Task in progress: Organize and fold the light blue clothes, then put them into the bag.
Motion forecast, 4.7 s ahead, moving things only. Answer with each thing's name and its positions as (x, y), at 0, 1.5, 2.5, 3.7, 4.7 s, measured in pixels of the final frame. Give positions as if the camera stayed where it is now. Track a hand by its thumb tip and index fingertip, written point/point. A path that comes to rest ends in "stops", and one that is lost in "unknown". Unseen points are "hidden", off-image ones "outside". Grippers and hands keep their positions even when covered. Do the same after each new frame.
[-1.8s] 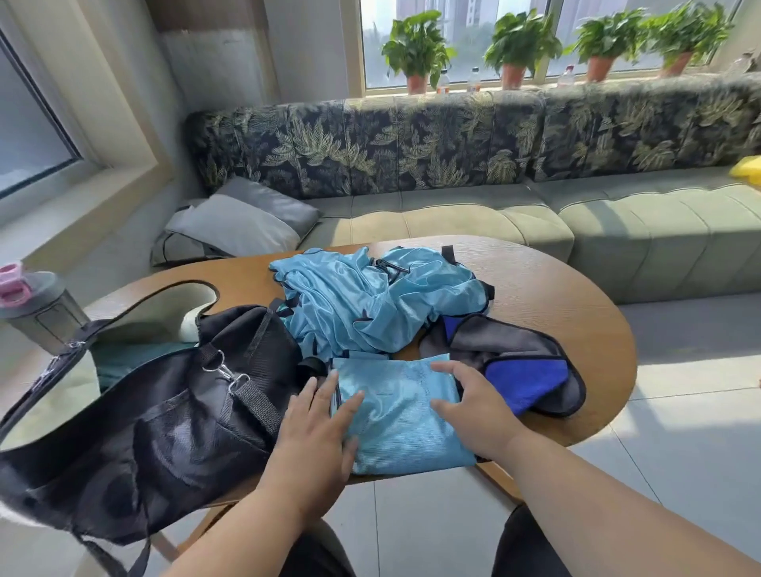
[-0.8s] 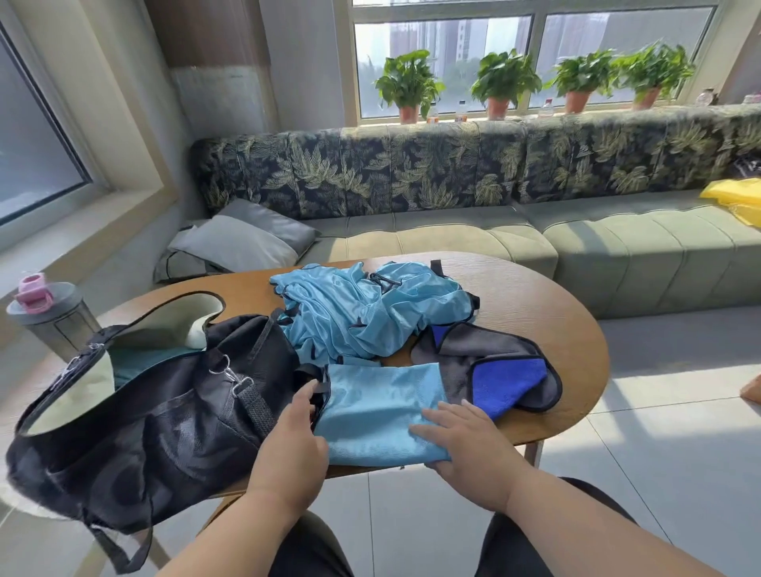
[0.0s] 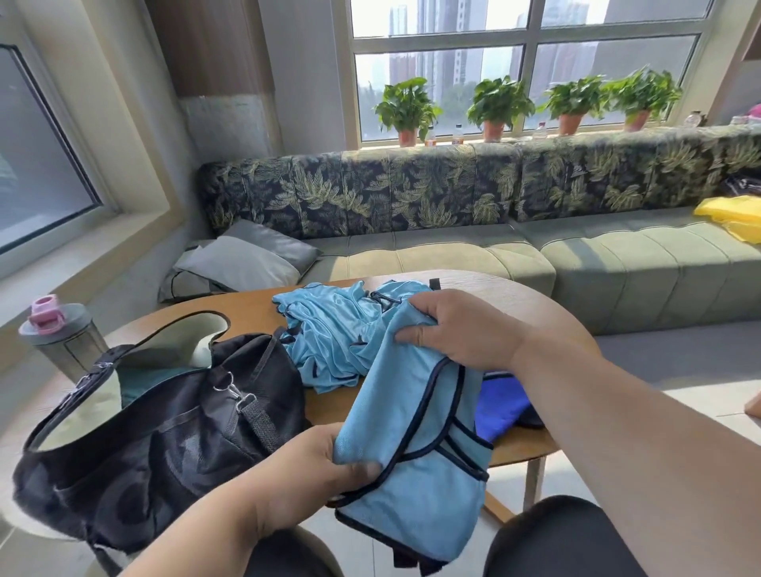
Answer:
light blue sports vest with black trim: (414, 434) (382, 460) (316, 387) (161, 395) (110, 438)
black duffel bag with cream lining: (160, 431) (160, 431) (160, 431) (178, 444) (153, 456)
left hand: (384, 465)/(383, 452) (357, 451)/(359, 435) (179, 420)/(175, 421) (26, 408)/(10, 433) (16, 411)/outside
right hand: (395, 336)/(416, 337) (395, 460)/(403, 405) (324, 393)/(314, 360) (173, 400)/(163, 392) (125, 448)/(112, 424)

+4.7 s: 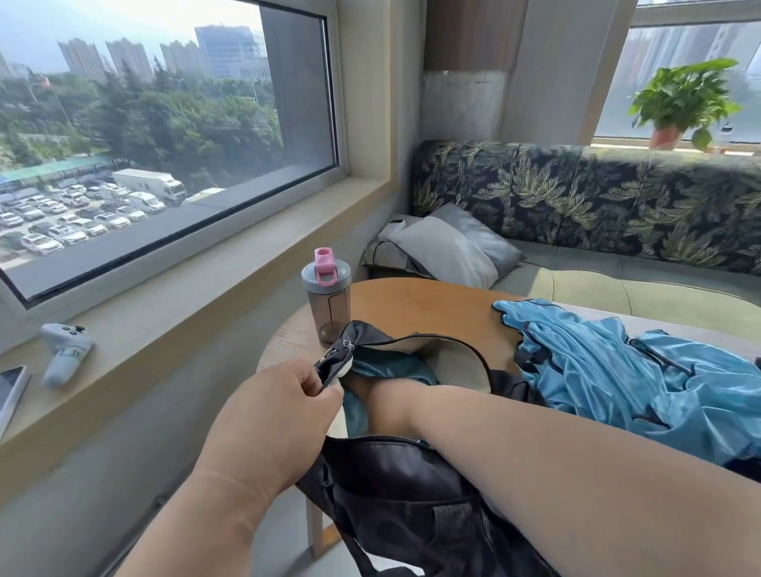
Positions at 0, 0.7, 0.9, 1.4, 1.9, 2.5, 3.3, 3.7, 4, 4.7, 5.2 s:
light blue sports vest with black trim: (356, 410) (364, 412) (393, 411) (393, 411) (393, 411) (393, 411) hidden hidden hidden hidden hidden
light blue sports vest with black trim: (583, 363) (583, 363) (583, 363) (583, 363) (583, 363) (650, 434) (687, 501) (685, 524) (724, 541) outside (606, 566)
black duffel bag with cream lining: (410, 464) (415, 466) (431, 467) (388, 436) stops
left hand: (334, 378)/(308, 406) (342, 381)/(319, 408) (372, 373)/(353, 393) (622, 439)/(603, 441) (697, 487)/(643, 431) (724, 525)/(737, 505) outside outside outside outside outside
right hand: (369, 429)/(355, 395) (361, 405)/(372, 381) (419, 376)/(423, 378) (694, 479)/(687, 489) (720, 510)/(714, 504) (742, 505)/(724, 509) outside outside/(713, 548) outside unknown

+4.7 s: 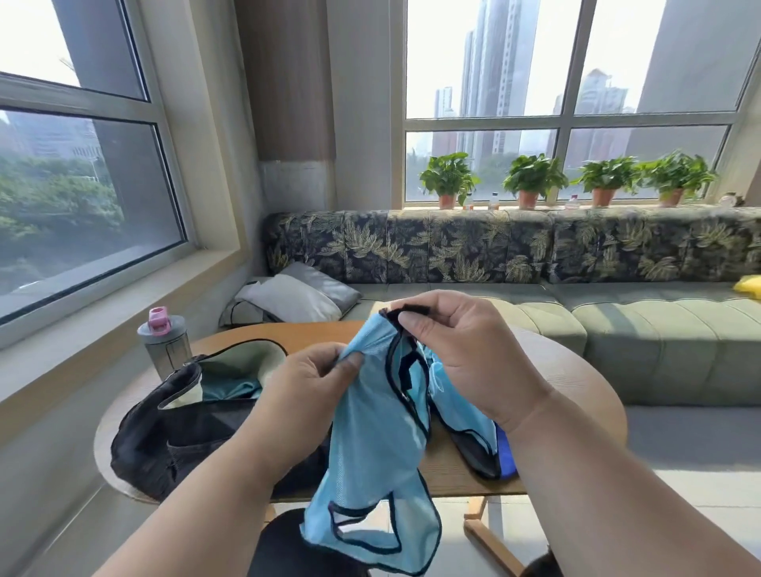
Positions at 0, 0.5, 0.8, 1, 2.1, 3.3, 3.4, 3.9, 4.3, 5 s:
light blue sports vest with black trim: (375, 440) (324, 435) (319, 439) (324, 432) (351, 441) (424, 471) (424, 466) (411, 464) (348, 459) (387, 445)
left hand: (358, 354)/(372, 370) (294, 321)/(316, 314) (286, 328)/(314, 333) (281, 328)/(309, 330) (241, 313)/(269, 318) (362, 481)/(352, 458) (376, 503)/(361, 459) (339, 400)/(353, 410) (333, 332)/(350, 352) (370, 403)/(378, 389)
right hand: (405, 316)/(392, 311) (366, 436)/(366, 433) (371, 395)/(369, 387) (382, 385)/(379, 386) (418, 336)/(416, 355) (431, 322)/(429, 327) (433, 317)/(430, 323) (464, 323)/(461, 328) (362, 402)/(374, 406) (427, 308)/(407, 314)

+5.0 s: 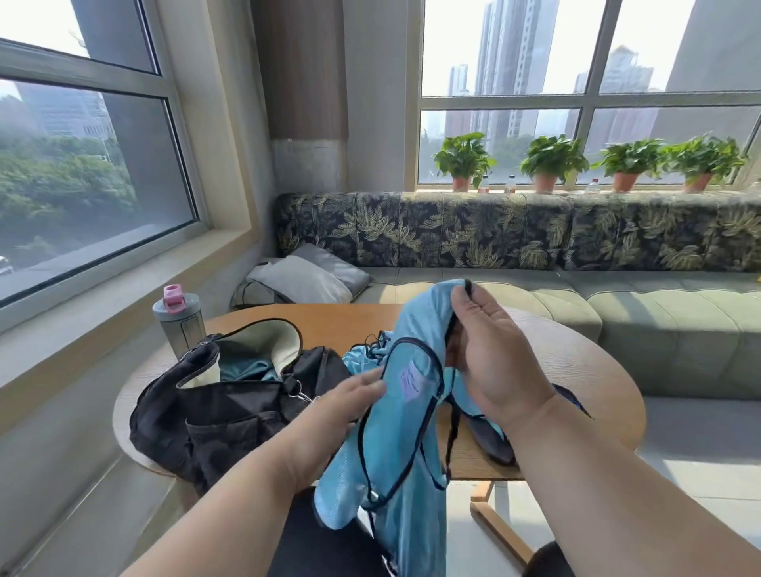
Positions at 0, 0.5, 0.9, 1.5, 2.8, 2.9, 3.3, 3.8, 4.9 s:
light blue sports vest with black trim: (402, 428) (441, 416) (440, 411) (438, 413) (403, 437) (406, 436) (409, 435) (419, 441) (412, 440)
left hand: (389, 386)/(396, 372) (420, 450)/(392, 444) (397, 464)/(378, 456) (382, 432)/(380, 452) (248, 306)/(251, 295) (255, 307)/(260, 284) (333, 348)/(337, 306) (405, 358)/(407, 354) (372, 360)/(374, 317)
right hand: (452, 290)/(430, 296) (450, 303)/(438, 261) (461, 309)/(449, 252) (466, 309)/(460, 251) (547, 300)/(530, 298) (541, 301)/(523, 300) (490, 326)/(469, 301) (445, 330)/(436, 293) (456, 312)/(465, 333)

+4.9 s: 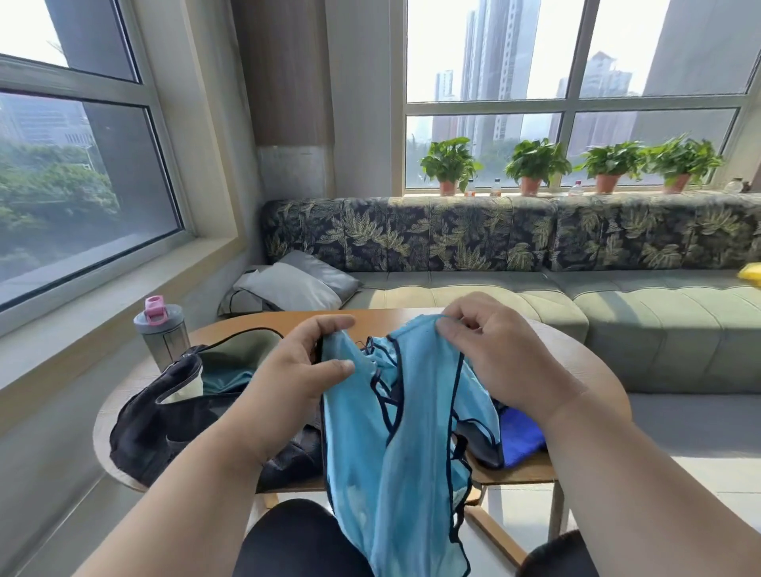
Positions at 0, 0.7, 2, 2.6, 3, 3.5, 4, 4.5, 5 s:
light blue sports vest with black trim: (396, 450) (399, 454) (425, 478) (412, 470) (408, 468) (413, 476) (408, 477) (383, 458) (367, 455)
left hand: (354, 369)/(356, 326) (359, 347)/(364, 306) (407, 353)/(407, 345) (390, 372)/(385, 342) (392, 373)/(392, 337) (385, 359)/(398, 341) (388, 370)/(390, 355) (336, 339)/(336, 314) (305, 337)/(306, 320)
right hand: (439, 319)/(448, 339) (396, 343)/(390, 347) (412, 334)/(395, 342) (429, 368)/(408, 349) (408, 367)/(422, 375) (401, 361)/(413, 368) (394, 367)/(406, 370) (389, 433)/(376, 423) (403, 462)/(417, 464)

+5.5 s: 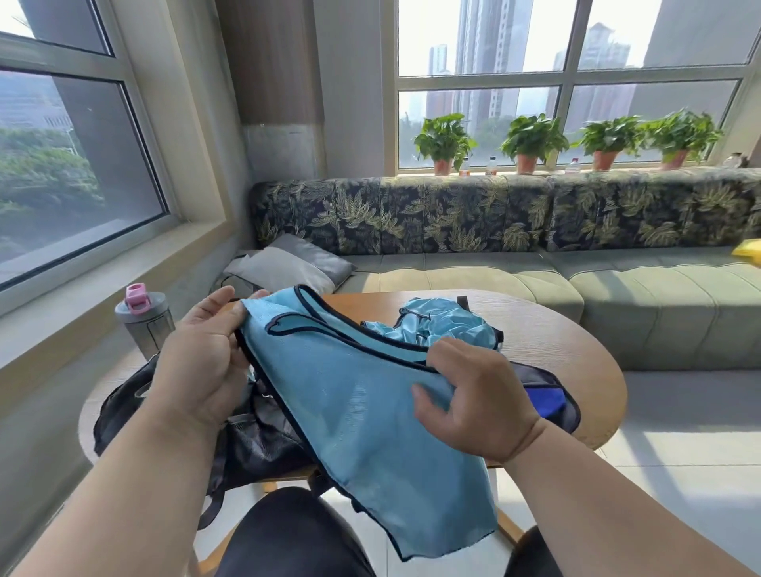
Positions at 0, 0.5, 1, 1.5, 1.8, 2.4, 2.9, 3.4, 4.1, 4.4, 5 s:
light blue sports vest with black trim: (380, 422) (403, 437) (386, 437) (381, 425) (413, 431) (409, 428) (384, 427) (384, 424) (398, 417) (402, 424) (400, 373)
left hand: (240, 303)/(231, 292) (316, 339)/(341, 333) (329, 338)/(353, 345) (258, 324)/(331, 337) (305, 366)/(385, 399) (363, 382)/(385, 379) (335, 380)/(356, 379) (332, 353)/(342, 342) (340, 365)/(336, 332) (337, 375)/(342, 356) (339, 297)/(336, 305)
right hand: (417, 381)/(444, 379) (424, 349)/(413, 326) (414, 340)/(381, 381) (408, 351)/(379, 360) (425, 318)/(392, 328) (429, 341)/(398, 337) (435, 348)/(417, 346) (431, 339)/(431, 299) (450, 354)/(430, 334) (460, 364)/(435, 342) (461, 293)/(470, 301)

